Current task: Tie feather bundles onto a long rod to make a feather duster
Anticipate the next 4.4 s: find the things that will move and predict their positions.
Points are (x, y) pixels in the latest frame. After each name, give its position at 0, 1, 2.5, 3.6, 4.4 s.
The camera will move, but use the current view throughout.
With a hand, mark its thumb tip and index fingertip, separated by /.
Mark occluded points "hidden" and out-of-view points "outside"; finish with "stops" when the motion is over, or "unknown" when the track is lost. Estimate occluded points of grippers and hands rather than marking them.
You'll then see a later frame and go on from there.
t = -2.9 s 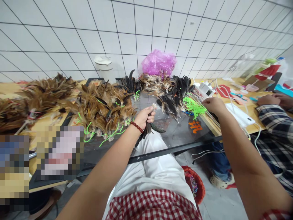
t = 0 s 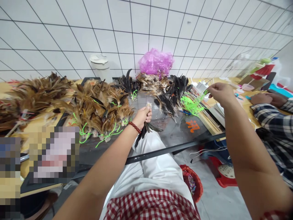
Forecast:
black feather bundle: (146, 125) (146, 124) (147, 126) (158, 130) (146, 124)
short neon green string: hidden (172, 106) (156, 112) (163, 115) (152, 111)
left hand: (152, 105)/(151, 110) (152, 105)/(151, 109) (155, 106)/(153, 111) (163, 120)/(160, 123) (151, 108)/(148, 106)

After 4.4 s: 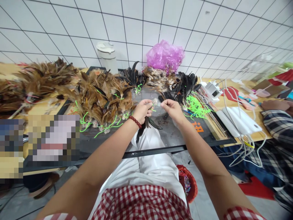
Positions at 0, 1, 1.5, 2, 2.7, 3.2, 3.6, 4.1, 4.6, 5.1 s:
black feather bundle: (147, 120) (148, 123) (148, 123) (148, 119) (152, 119) (154, 121) (162, 99) (157, 99) (160, 99) (157, 99)
short neon green string: (154, 108) (156, 104) (156, 104) (152, 105) (159, 105) (159, 107) (158, 102) (152, 105) (153, 107) (155, 109)
left hand: (154, 104)/(151, 102) (157, 104)/(157, 105) (157, 104)/(157, 106) (150, 99)/(150, 101) (159, 100)/(157, 103) (159, 102)/(158, 106) (159, 100)/(161, 103) (154, 102)/(154, 105) (157, 109)/(157, 115) (155, 105)/(154, 112)
right hand: (160, 105)/(162, 108) (162, 102)/(164, 106) (160, 105)/(162, 108) (158, 109)/(161, 111) (168, 101)/(169, 101) (162, 106)/(159, 103) (161, 112)/(158, 110) (157, 112)/(157, 104) (158, 108)/(160, 106) (159, 106)/(158, 105)

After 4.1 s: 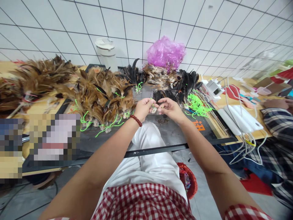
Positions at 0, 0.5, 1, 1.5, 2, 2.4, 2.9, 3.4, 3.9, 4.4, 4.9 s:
black feather bundle: (158, 98) (162, 98) (158, 98) (153, 98) (157, 98) (159, 98) (159, 98) (160, 99) (156, 97) (149, 97) (153, 98)
short neon green string: (153, 103) (155, 106) (156, 108) (159, 109) (158, 108) (158, 108) (157, 108) (156, 111) (157, 109) stops
left hand: (155, 101)/(156, 103) (159, 108)/(158, 113) (157, 104)/(155, 111) (160, 108)/(159, 107) (157, 111)/(160, 111) (157, 110)/(161, 109) (154, 109)/(158, 107) (150, 110)/(155, 108) (160, 109)/(161, 114) (158, 110)/(158, 107) (161, 109)/(160, 110)
right hand: (159, 110)/(158, 103) (160, 107)/(161, 104) (161, 105)/(159, 104) (161, 106)/(160, 105) (160, 110)/(154, 105) (162, 110)/(154, 109) (160, 109)/(157, 108) (161, 111)/(162, 111) (162, 110)/(162, 111) (161, 108)/(161, 110) (160, 107)/(158, 109)

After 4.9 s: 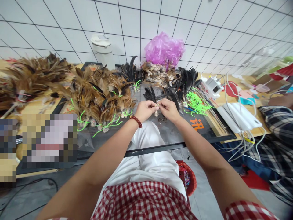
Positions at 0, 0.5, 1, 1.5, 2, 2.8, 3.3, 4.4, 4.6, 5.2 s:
black feather bundle: (151, 96) (149, 95) (144, 95) (147, 96) (151, 95) (153, 96) (153, 96) (144, 73) (142, 74) (139, 75)
short neon green string: (157, 107) (156, 108) (156, 109) (156, 108) (155, 110) (156, 110) (156, 109) (150, 87) (147, 88) (140, 88)
left hand: (160, 108)/(158, 108) (158, 107)/(156, 107) (155, 108)/(153, 107) (154, 111)/(156, 108) (153, 110)/(156, 105) (154, 110)/(157, 107) (149, 112)/(155, 106) (144, 106)/(144, 96) stops
right hand: (159, 106)/(157, 107) (159, 105)/(158, 108) (160, 107)/(160, 109) (159, 107)/(156, 107) (156, 108)/(155, 109) (159, 109)/(158, 110) (159, 107)/(158, 108) (154, 92)/(155, 96) unknown

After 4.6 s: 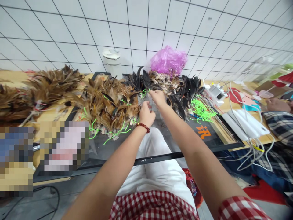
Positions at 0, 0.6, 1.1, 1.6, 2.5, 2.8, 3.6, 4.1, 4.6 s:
short neon green string: (155, 96) (148, 96) stops
bunch of black and brown feathers: hidden (180, 99) (180, 94) (158, 90) (161, 91) (165, 93) (159, 92) (145, 90) (161, 93)
left hand: (151, 112)/(151, 103) (151, 112)/(151, 103) (161, 109)/(161, 108) (162, 109)/(159, 110) (163, 108)/(163, 110) (166, 111)/(166, 113) (158, 107)/(159, 108) (155, 102)/(153, 105) (161, 108)/(161, 109)

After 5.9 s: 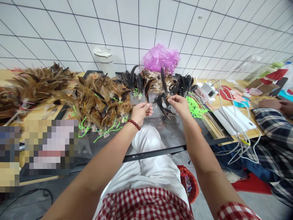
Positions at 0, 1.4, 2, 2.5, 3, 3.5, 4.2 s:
bunch of black and brown feathers: (147, 90) (141, 88) (157, 94) (150, 90) (151, 90) (152, 90) (148, 89)
left hand: (150, 103)/(151, 105) (146, 102)/(147, 104) (154, 109)/(154, 111) (151, 105)/(151, 106) (154, 105)/(154, 108) (155, 105)/(154, 108) (153, 104)/(152, 106)
right hand: (169, 100)/(168, 101) (157, 108)/(155, 109) (166, 102)/(164, 97) (160, 108)/(164, 110) (164, 97)/(169, 99) (164, 99)/(168, 100) (158, 102)/(161, 102)

